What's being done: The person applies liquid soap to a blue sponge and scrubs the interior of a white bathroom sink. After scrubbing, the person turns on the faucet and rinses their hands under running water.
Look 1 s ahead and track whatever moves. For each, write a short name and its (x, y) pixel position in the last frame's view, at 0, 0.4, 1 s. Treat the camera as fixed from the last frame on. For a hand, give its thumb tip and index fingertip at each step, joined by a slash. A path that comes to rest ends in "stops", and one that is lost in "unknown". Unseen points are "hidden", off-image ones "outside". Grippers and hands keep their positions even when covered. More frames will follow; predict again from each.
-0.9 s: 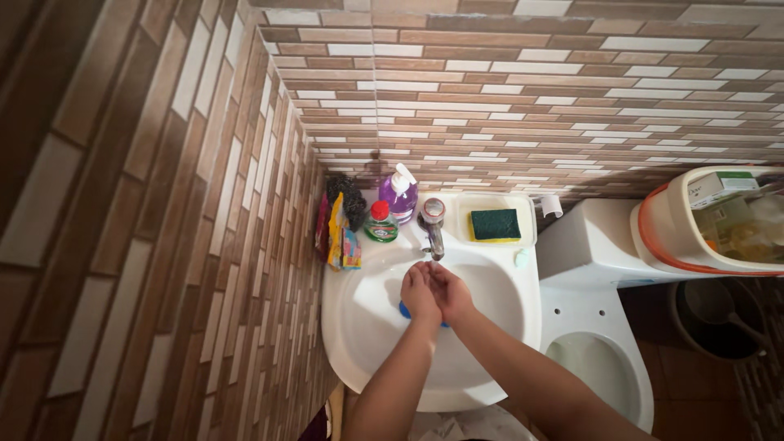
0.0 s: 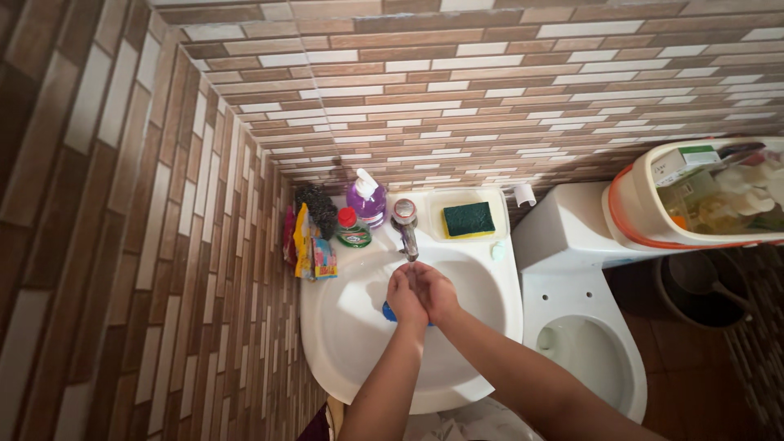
clear plastic tray with green and yellow sponge: (468, 217) (468, 217) (485, 218)
left hand: (397, 271)/(407, 266) (395, 272)/(402, 264) (420, 248)/(423, 242)
right hand: (421, 271)/(412, 265) (454, 244)/(441, 252) (486, 234)/(476, 245)

